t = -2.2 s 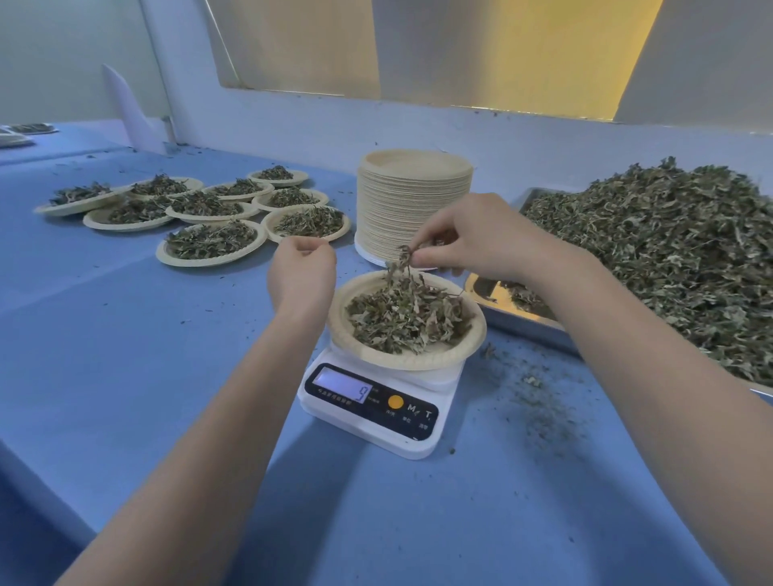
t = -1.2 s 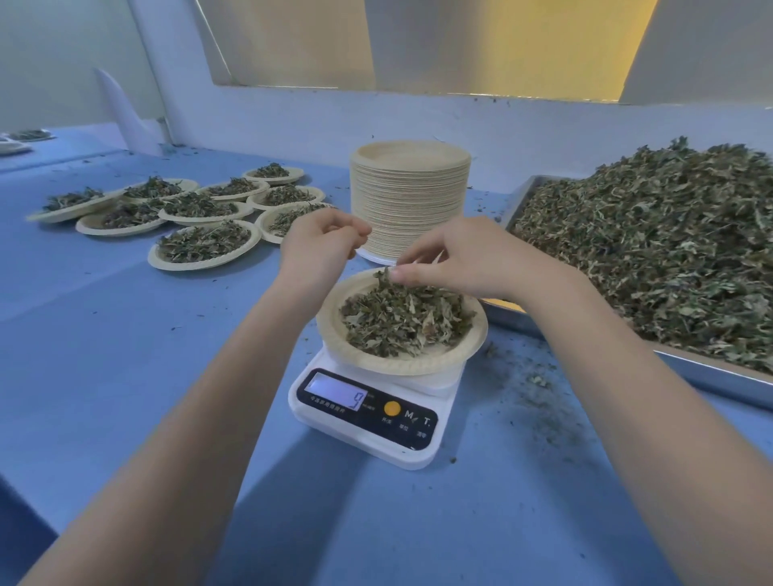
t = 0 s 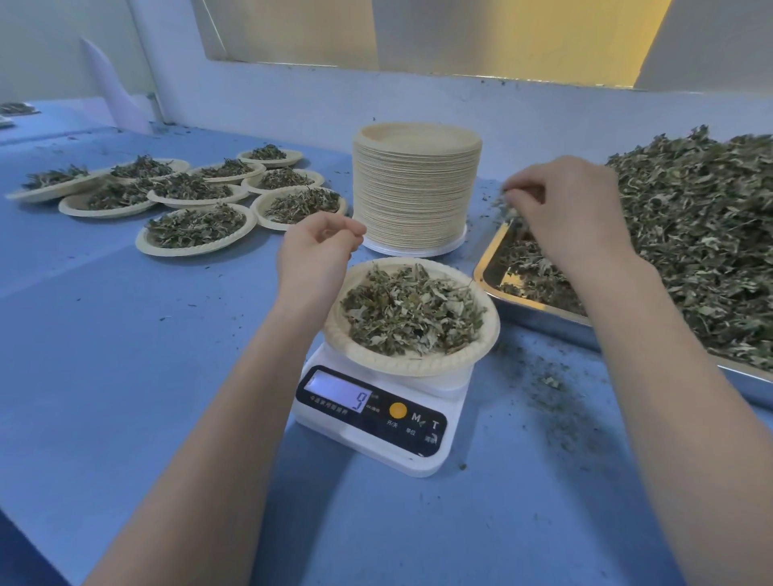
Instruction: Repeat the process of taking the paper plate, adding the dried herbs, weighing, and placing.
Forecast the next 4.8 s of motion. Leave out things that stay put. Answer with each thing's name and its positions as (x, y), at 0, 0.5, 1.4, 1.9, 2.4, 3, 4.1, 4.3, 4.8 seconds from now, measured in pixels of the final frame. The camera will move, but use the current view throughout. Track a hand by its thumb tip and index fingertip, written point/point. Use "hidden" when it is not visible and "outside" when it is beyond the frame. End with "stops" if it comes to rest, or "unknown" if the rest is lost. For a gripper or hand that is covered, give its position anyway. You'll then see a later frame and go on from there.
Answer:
left hand: (350, 237)/(365, 229) (345, 239)/(360, 231) (333, 249)/(349, 240) (334, 251)/(350, 245) stops
right hand: (509, 189)/(498, 187) (428, 259)/(426, 260) (414, 307)/(407, 285) (458, 224)/(448, 228) (493, 232)/(489, 225) (411, 293)/(403, 277) (413, 231)/(416, 218) (414, 233)/(414, 221) (458, 237)/(450, 226)

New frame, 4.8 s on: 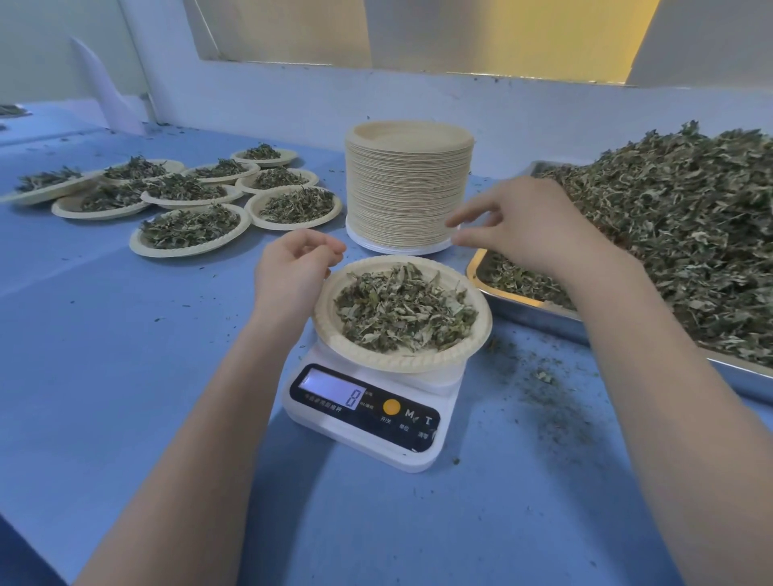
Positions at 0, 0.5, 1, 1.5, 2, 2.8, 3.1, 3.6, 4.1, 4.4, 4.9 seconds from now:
paper plate with dried herbs: (403, 313) (403, 313) (403, 313) (403, 313) (403, 313) (403, 313) (403, 313) (403, 313) (400, 317) (376, 292) (272, 297)
left hand: (328, 255)/(343, 248) (326, 252)/(342, 246) (326, 254)/(341, 247) (324, 255)/(339, 247) (325, 255)/(340, 247) (322, 254)/(339, 247) (321, 255)/(338, 248) (322, 254)/(337, 247) (342, 260)/(352, 264) (313, 247)/(330, 238) (199, 297)/(223, 284)
right hand: (450, 235)/(442, 224) (373, 293)/(365, 267) (377, 308)/(366, 278) (373, 307)/(367, 276) (372, 314)/(362, 284) (497, 246)/(495, 233) (416, 262)/(415, 251) (385, 280)/(379, 259) (449, 384)/(394, 245) (412, 361)/(378, 214) (284, 341)/(273, 254)

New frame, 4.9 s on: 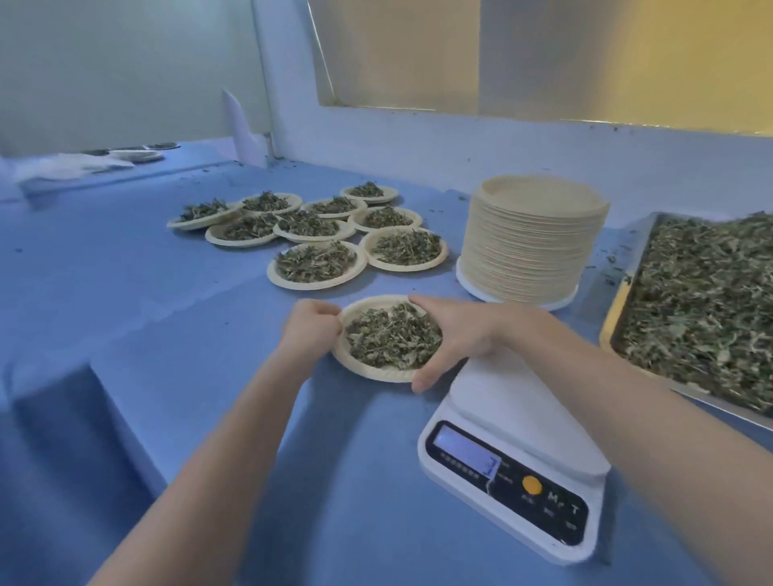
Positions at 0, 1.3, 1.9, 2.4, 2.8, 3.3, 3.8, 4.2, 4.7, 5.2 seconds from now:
paper plate with dried herbs: (390, 338) (369, 252) stops
beige paper plate: (542, 196) (542, 196) (537, 192) (540, 169) (569, 169) (535, 357) (547, 374) stops
left hand: (329, 332)/(352, 323) (384, 246)/(389, 249) (532, 218)/(534, 213) (543, 154)/(553, 156) (559, 163)/(575, 157) (527, 399)/(530, 374) (529, 339)/(557, 342) (577, 333)/(617, 345) (697, 330)/(725, 331) outside
right hand: (412, 390)/(395, 298) (431, 238)/(424, 241) (525, 205)/(562, 231) (557, 161)/(552, 176) (600, 175)/(575, 161) (565, 393)/(533, 366) (576, 362)/(550, 356) (573, 376)/(554, 353) (664, 360)/(690, 361) outside

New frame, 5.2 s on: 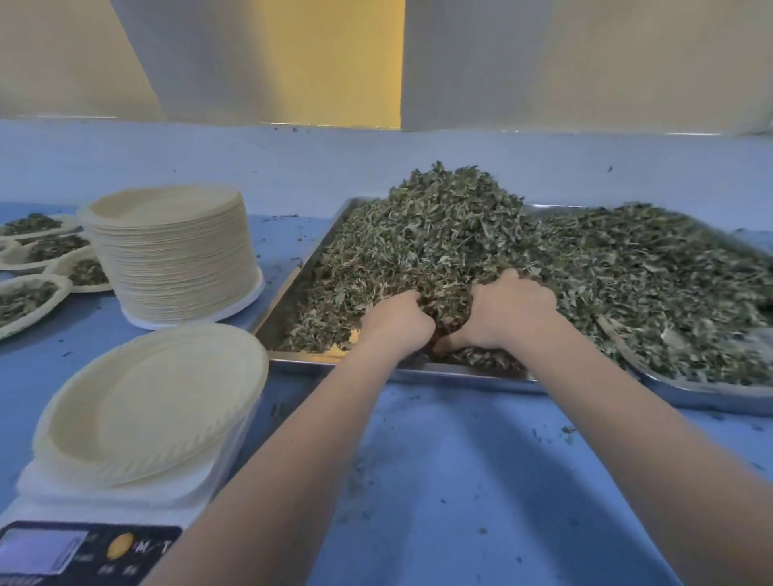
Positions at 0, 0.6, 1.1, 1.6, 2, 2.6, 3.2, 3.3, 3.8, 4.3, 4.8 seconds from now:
beige paper plate: (153, 400) (153, 400) (153, 400) (153, 400) (153, 400) (153, 400) (152, 400) (143, 395) outside outside outside
handful of dried herbs: (447, 312) (392, 265) (182, 282) (136, 398) (154, 391) (136, 398) (140, 397) (128, 394) outside outside outside
left hand: (414, 319)/(420, 292) (373, 263)/(365, 259) (157, 269)/(173, 277) (81, 335)/(118, 333) (113, 328)/(139, 319) (111, 316)/(133, 311) (98, 346)/(87, 355) (77, 349)/(77, 346) outside outside outside
right hand: (428, 346)/(477, 296) (370, 281)/(367, 239) (143, 293)/(150, 238) (140, 345)/(141, 336) (188, 366)/(150, 365) (119, 348)/(91, 344) (182, 489)/(173, 311) (168, 482)/(165, 300) outside outside outside

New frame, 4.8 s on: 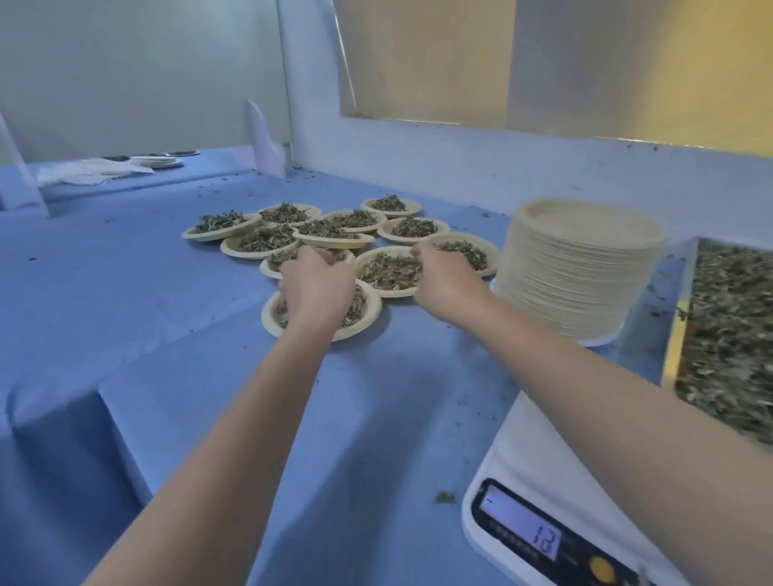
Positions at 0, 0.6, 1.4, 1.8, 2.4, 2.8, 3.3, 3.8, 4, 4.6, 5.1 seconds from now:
beige paper plate: (589, 225) (599, 220) (652, 196) (609, 364) (607, 433) stops
left hand: (327, 273)/(330, 259) (569, 218)/(526, 218) (557, 200)/(516, 174) (512, 361)/(486, 337) (504, 363)/(505, 388) (494, 324)/(495, 312) (501, 329)/(511, 320) outside outside outside outside
right hand: (426, 282)/(413, 253) (642, 234)/(665, 238) (717, 222)/(751, 212) (698, 364)/(709, 374) (676, 373)/(676, 370) (696, 342)/(682, 357) (668, 352)/(670, 371) outside outside outside outside

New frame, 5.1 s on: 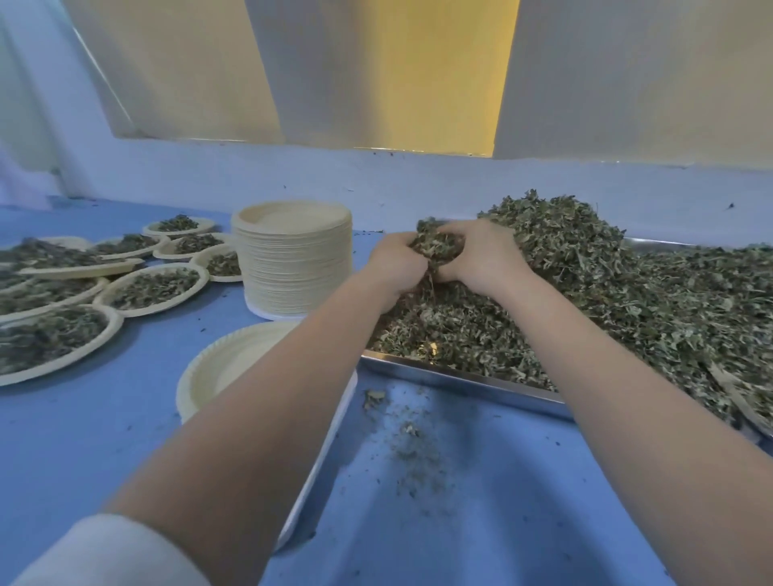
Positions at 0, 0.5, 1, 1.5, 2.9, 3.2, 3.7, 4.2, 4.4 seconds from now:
handful of dried herbs: (435, 250) (348, 250) (263, 374) stops
small clump of dried herbs: hidden hidden hidden hidden (261, 296) (262, 316) (255, 285) (308, 245) (382, 243)
left hand: (416, 269)/(436, 252) (325, 253)/(347, 251) (204, 320)/(260, 286) (199, 317)/(232, 292) (217, 277)/(246, 259) (209, 294)/(239, 268) (223, 276)/(241, 261) (273, 229)/(295, 216) (354, 241)/(374, 241)
right hand: (432, 273)/(435, 224) (339, 268)/(349, 233) (271, 336)/(276, 301) (255, 303)/(245, 299) (230, 287)/(236, 263) (228, 295)/(235, 291) (213, 254)/(222, 254) (268, 198)/(280, 203) (355, 213)/(364, 216)

